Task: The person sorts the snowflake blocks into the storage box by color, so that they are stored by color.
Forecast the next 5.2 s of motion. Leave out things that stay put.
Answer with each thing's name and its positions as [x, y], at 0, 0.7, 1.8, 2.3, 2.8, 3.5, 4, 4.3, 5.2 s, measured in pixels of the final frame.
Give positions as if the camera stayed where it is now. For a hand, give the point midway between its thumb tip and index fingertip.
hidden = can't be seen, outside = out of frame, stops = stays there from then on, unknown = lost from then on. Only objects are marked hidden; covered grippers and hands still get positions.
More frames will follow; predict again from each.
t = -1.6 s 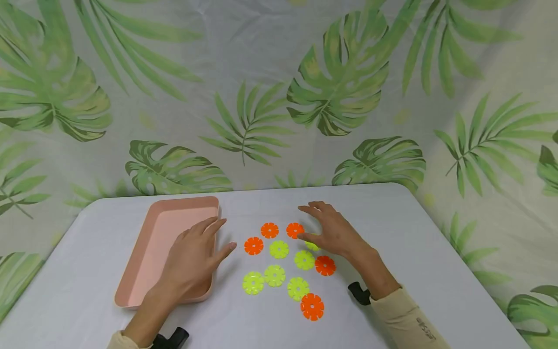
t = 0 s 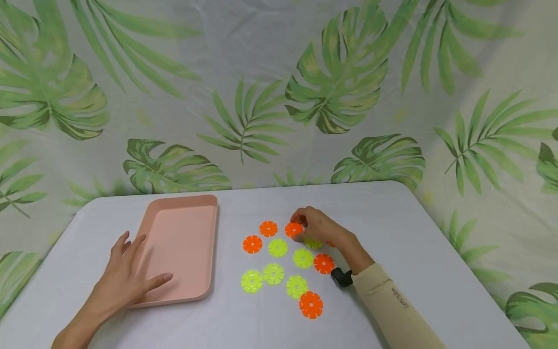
orange snowflake block: [294, 230] [295, 230] [267, 219] [248, 221] [229, 222] [215, 227] [212, 227] [212, 227] [216, 222]
left hand: [164, 253] [157, 263] [159, 268] stops
right hand: [296, 231] [298, 230] [270, 219] [252, 222] [234, 224] [220, 227] [217, 228] [217, 226] [219, 214]

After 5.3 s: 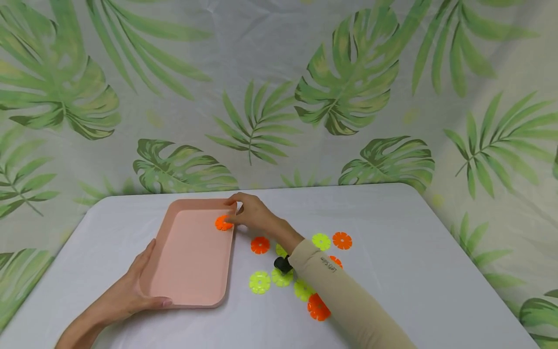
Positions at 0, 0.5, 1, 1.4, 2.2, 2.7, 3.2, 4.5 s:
orange snowflake block: [276, 229] [276, 229] [276, 229] [276, 229] [276, 229] [274, 229] [276, 229] [239, 215]
right hand: [229, 212] [249, 207] [263, 209] [268, 212] [276, 228] [276, 228] [279, 226] [245, 211]

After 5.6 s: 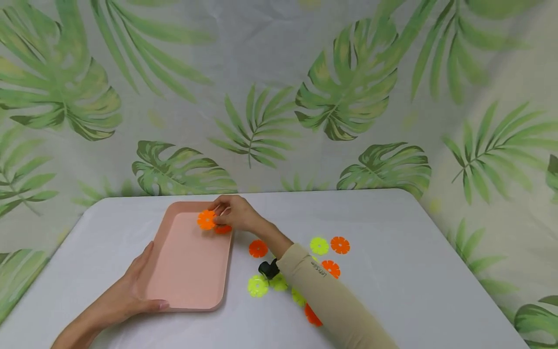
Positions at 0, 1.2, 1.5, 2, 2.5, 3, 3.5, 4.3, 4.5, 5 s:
right hand: [217, 216] [205, 219] [208, 217] [211, 215] [224, 211] [242, 217] [257, 224] [265, 237] [266, 243] [263, 249]

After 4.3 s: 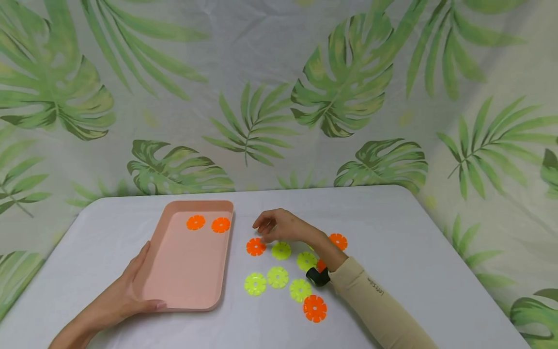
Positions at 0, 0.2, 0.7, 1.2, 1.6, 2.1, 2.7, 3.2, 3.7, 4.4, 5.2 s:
orange snowflake block: [255, 247] [255, 247] [255, 248] [255, 248] [243, 231] [219, 220] [208, 221] [191, 224] [181, 228] stops
right hand: [263, 235] [263, 241] [261, 247] [260, 242] [245, 228] [226, 214] [214, 217] [201, 220] [192, 224] [190, 223] [190, 220]

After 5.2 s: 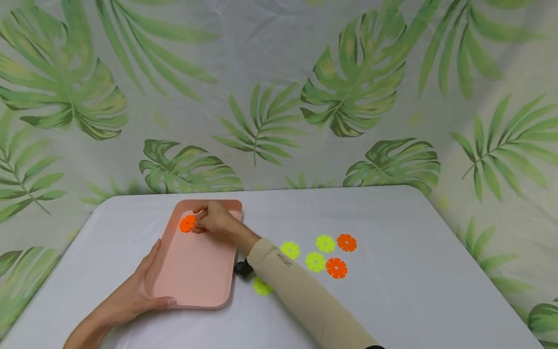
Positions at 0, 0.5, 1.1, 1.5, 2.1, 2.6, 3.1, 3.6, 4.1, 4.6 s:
right hand: [199, 219] [202, 216] [221, 212] [245, 211] [269, 209] [286, 212] [309, 220] [326, 227] [337, 232] [346, 238]

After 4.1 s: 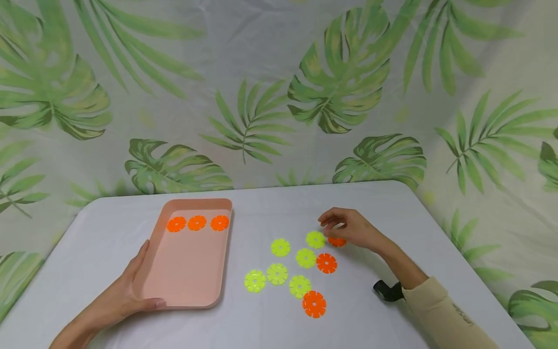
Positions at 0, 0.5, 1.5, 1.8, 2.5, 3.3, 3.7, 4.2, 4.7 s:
orange snowflake block: [337, 238] [337, 238] [337, 239] [337, 238] [312, 234] [277, 223] [261, 219] [245, 225] [236, 225]
right hand: [326, 228] [336, 233] [340, 240] [337, 239] [318, 229] [286, 218] [271, 215] [254, 220] [244, 220]

